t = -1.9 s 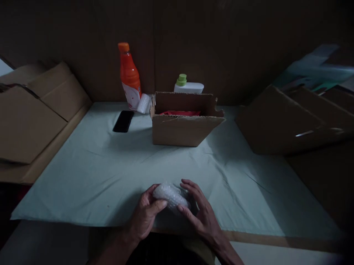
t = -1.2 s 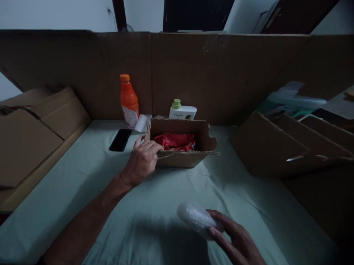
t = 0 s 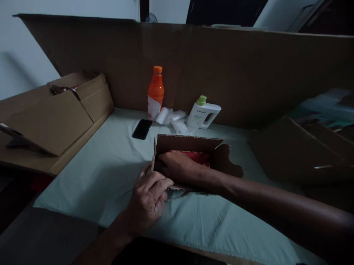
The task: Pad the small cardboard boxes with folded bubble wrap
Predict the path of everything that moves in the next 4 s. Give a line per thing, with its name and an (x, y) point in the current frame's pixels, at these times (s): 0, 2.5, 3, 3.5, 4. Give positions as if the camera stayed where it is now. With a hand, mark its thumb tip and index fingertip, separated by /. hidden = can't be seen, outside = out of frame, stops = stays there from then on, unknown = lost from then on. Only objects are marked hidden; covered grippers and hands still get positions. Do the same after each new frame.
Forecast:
small cardboard box with red packets: (191, 165) (112, 103) (113, 108) stops
cardboard box with white and purple packs: (285, 153) (285, 153) (285, 153) (285, 153) (304, 159)
left hand: (161, 185)/(175, 183) (119, 128)/(113, 125) (118, 131)/(114, 127) (121, 133)/(117, 129) (140, 167)/(133, 156)
right hand: (162, 166)/(165, 170) (117, 124)/(121, 121) (118, 130)/(118, 126) (133, 189)/(130, 176) (296, 150)/(298, 145)

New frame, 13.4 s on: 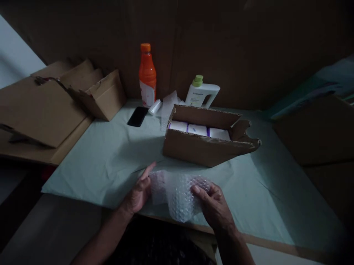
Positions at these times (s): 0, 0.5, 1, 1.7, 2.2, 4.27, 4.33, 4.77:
cardboard box with white and purple packs: (205, 137) (205, 137) (205, 137) (205, 137) (205, 137) (226, 150) (207, 152) (118, 145)
rectangular bubble wrap sheet: (180, 194) (174, 181) (168, 185) (170, 189) (202, 138) (64, 117) stops
left hand: (150, 175)/(157, 162) (153, 170)/(156, 156) (157, 180)/(161, 179) (148, 184)/(147, 175) (163, 136)/(166, 134) (188, 163)/(178, 135) (172, 168)/(164, 145) (108, 178)/(101, 171)
right hand: (193, 185)/(189, 186) (202, 179)/(205, 172) (180, 190)/(175, 183) (202, 190)/(203, 178) (275, 147)/(270, 140) (240, 170)/(239, 166) (223, 170)/(223, 167) (142, 145)/(147, 131)

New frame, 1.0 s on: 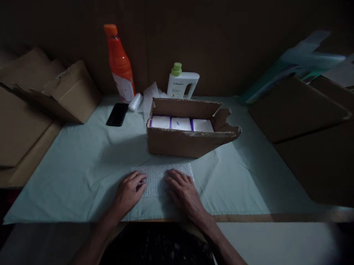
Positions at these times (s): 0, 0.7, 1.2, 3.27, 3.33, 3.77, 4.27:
cardboard box with white and purple packs: (186, 130) (186, 130) (186, 130) (209, 142) (191, 147) (95, 152) (35, 136)
rectangular bubble wrap sheet: (160, 180) (162, 185) (187, 130) (13, 128) stops
left hand: (145, 181)/(150, 179) (137, 187)/(135, 178) (139, 139)/(142, 137) (173, 161)/(160, 132) (157, 169)/(147, 145) (87, 193)/(78, 185) (54, 162)/(11, 169)
right hand: (170, 187)/(165, 181) (191, 183)/(191, 170) (253, 135)/(247, 128) (223, 159)/(222, 154) (208, 161)/(208, 157) (123, 149)/(127, 131) (71, 140)/(77, 121)

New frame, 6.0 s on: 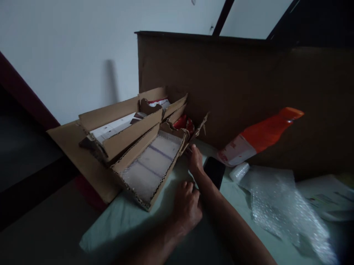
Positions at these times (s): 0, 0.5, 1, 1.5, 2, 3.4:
black smartphone: (215, 172) (215, 172) (215, 172) (215, 172) (218, 171) (224, 186)
small white plastic roll: (239, 172) (239, 172) (239, 172) (239, 172) (239, 172) (260, 176)
right hand: (192, 145)/(186, 144) (153, 243)/(147, 234) (147, 241)/(144, 227) (218, 244)/(211, 235) (200, 180)/(201, 170) (248, 183)/(249, 177)

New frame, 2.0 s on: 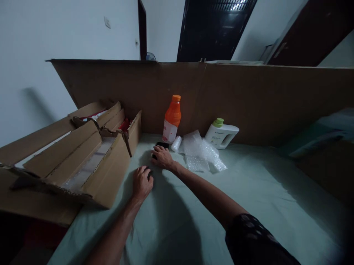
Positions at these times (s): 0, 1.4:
black smartphone: (161, 148) (166, 156)
small white plastic roll: (176, 144) (186, 140)
right hand: (151, 160)/(151, 153) (182, 147)/(182, 144)

